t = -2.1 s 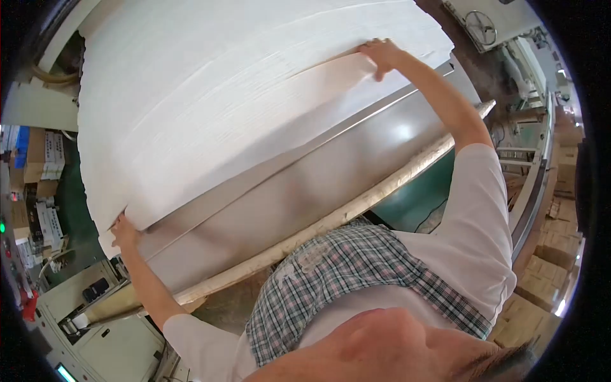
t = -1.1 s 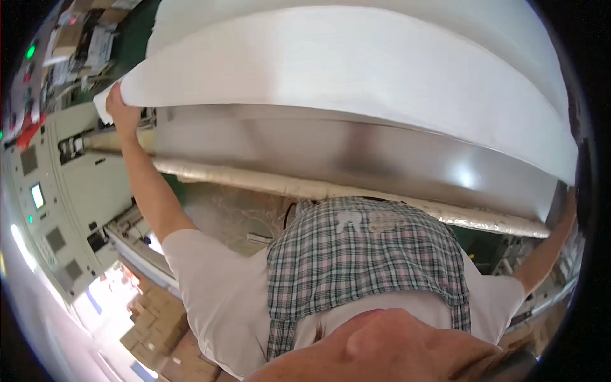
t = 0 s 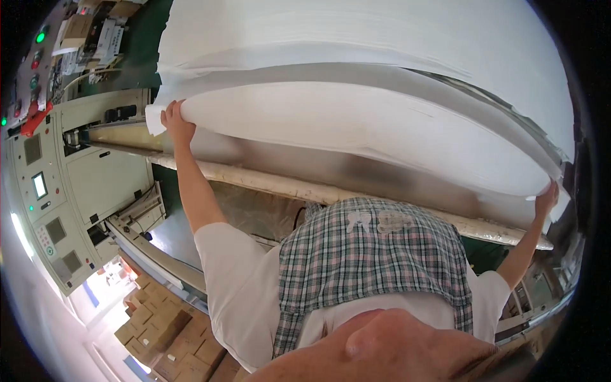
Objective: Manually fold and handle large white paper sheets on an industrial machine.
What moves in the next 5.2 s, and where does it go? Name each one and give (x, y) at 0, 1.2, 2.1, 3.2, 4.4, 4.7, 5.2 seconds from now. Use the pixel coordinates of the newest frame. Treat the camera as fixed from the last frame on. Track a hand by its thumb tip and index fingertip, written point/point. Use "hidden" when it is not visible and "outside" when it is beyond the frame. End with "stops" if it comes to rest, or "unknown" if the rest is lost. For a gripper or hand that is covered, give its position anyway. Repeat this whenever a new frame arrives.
long white tissue paper stack: (363, 119) (369, 124) (304, 121) (333, 128) (257, 156) (186, 158) (72, 141)
left hand: (189, 116)/(184, 101) (197, 108)/(204, 100) (200, 127)/(210, 120) (246, 85)/(241, 91) (217, 140)/(208, 133) (228, 144)/(220, 133) (162, 74)/(162, 75)
right hand: (546, 188)/(552, 178) (545, 188)/(541, 179) (353, 118)/(347, 106) (379, 142)/(379, 130) (455, 157)/(453, 151) (353, 141)/(353, 134) (365, 98)/(356, 109)

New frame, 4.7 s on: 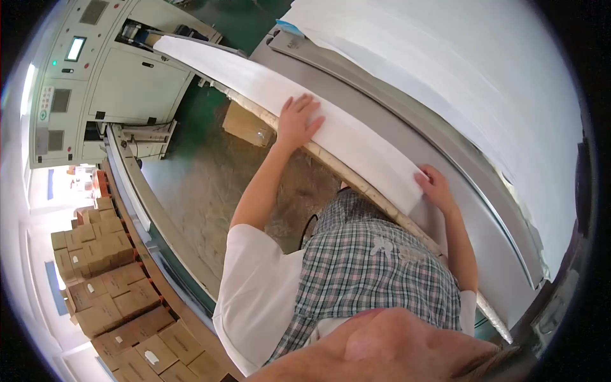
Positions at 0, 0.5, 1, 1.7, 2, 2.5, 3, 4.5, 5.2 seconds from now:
long white tissue paper stack: (286, 100) (174, 5) (174, 5) (174, 5) (174, 5) (174, 5) (174, 5) hidden hidden
long white tissue paper stack: hidden hidden (413, 83) (415, 81) (410, 78) (408, 76) (432, 101) (448, 145) (419, 207)
left hand: (317, 117)/(317, 104) (287, 22)/(284, 23) (290, 7)/(295, 11) (291, 9)/(296, 11) (291, 10)/(295, 13) (353, 56)/(358, 35) (346, 64)/(358, 39) (279, 18)/outside (254, 95)/(264, 80)
right hand: (418, 178)/(417, 172) (441, 150)/(428, 155) (444, 153)/(429, 161) (442, 155)/(430, 161) (441, 155)/(429, 162) (426, 146)/(418, 150) (376, 61)/(384, 46) unknown

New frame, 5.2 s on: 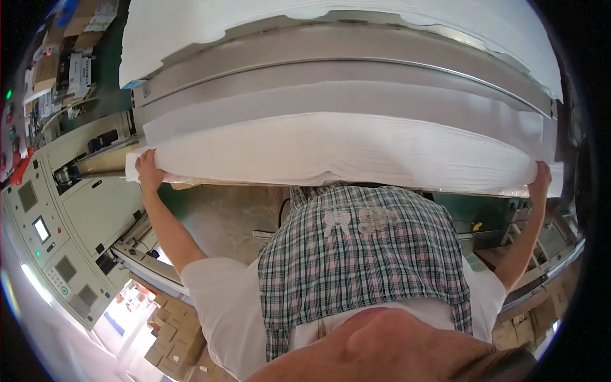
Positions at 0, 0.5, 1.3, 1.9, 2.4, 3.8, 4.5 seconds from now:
long white tissue paper stack: (344, 148) (333, 94) (308, 95) (282, 96) (292, 102) (322, 147) (283, 154)
left hand: (160, 166)/(155, 149) (167, 113)/(173, 107) (188, 125)/(177, 117) (155, 119)/(153, 115) (209, 84)/(205, 90) (314, 126)/(312, 113) (340, 153)/(345, 115)
right hand: (536, 173)/(538, 158) (539, 126)/(532, 116) (340, 118)/(330, 105) (261, 123)/(247, 121) (334, 112)/(319, 92) (470, 139)/(468, 138) (427, 123)/(417, 121)

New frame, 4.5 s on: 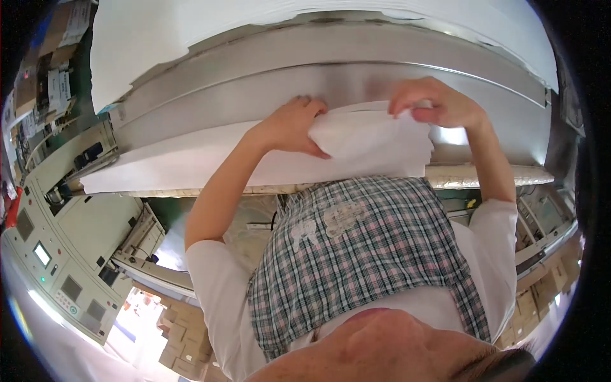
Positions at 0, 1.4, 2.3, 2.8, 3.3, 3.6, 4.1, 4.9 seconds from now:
long white tissue paper stack: (263, 158) (188, 175) (60, 201) (60, 201) (60, 201) (60, 201) (60, 201) hidden
long white tissue paper stack: hidden hidden hidden (211, 27) (186, 42) (190, 48) (285, 11) (353, 23)
left hand: (320, 153)/(324, 112) (355, 142)/(343, 113) (97, 102)/(98, 99) (101, 87)/(108, 83) (141, 83)/(129, 65) (158, 89)/(138, 70) (144, 94)/(126, 66) (127, 101)/(117, 85)
right hand: (411, 119)/(399, 118) (378, 130)/(369, 109) (291, 65)/(286, 80) (296, 64)/(291, 80) (245, 87)/(250, 97) (129, 105)/(121, 91) (399, 33)/outside (524, 75)/(523, 53)

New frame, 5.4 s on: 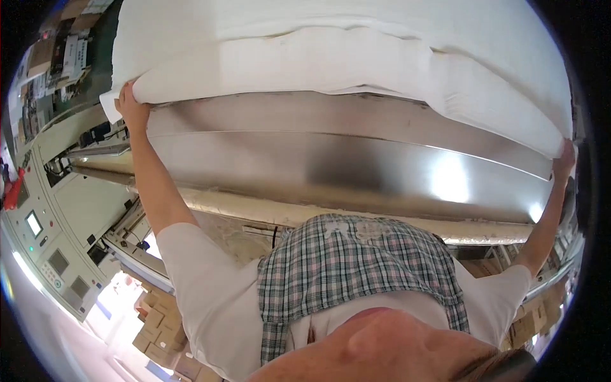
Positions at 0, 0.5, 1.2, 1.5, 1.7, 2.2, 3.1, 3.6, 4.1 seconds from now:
long white tissue paper stack: (348, 62) (340, 163) (341, 176) (344, 144) (339, 144) (313, 133) (205, 142) (224, 131) (210, 130)
left hand: (146, 97)/(135, 80) (127, 154)/(113, 142) (151, 155)/(148, 134) (170, 106)/(175, 95) (165, 125)/(162, 112) (174, 149)/(185, 140) (138, 137)/(137, 127) (141, 114)/(135, 106) (137, 124)/(139, 119)
right hand: (562, 149)/(568, 137) (563, 205)/(572, 197) (535, 200)/(532, 188) (540, 188)/(536, 180) (543, 172)/(543, 163) (385, 126)/(386, 113) (206, 154)/(200, 151) (194, 144)/(186, 139) (179, 117)/(185, 108)

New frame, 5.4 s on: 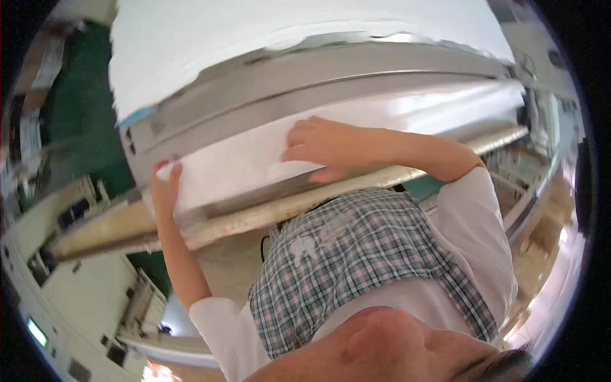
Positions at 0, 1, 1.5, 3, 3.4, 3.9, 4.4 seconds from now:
long white tissue paper stack: (329, 138) (438, 112) (401, 150) (388, 148) (294, 181) (149, 222) (92, 244)
left hand: (175, 165)/(164, 163) (315, 118)/(300, 112) (424, 138)/(412, 116) (452, 130)/(438, 109) (393, 128)/(383, 119) (228, 148)/(222, 154) (117, 111)/(118, 108)
right hand: (311, 172)/(286, 156) (505, 92)/(503, 91) (478, 121)/(479, 109) (469, 115)/(458, 106) (412, 124)/(405, 120) (287, 135)/(282, 145) (358, 77)/(343, 94)

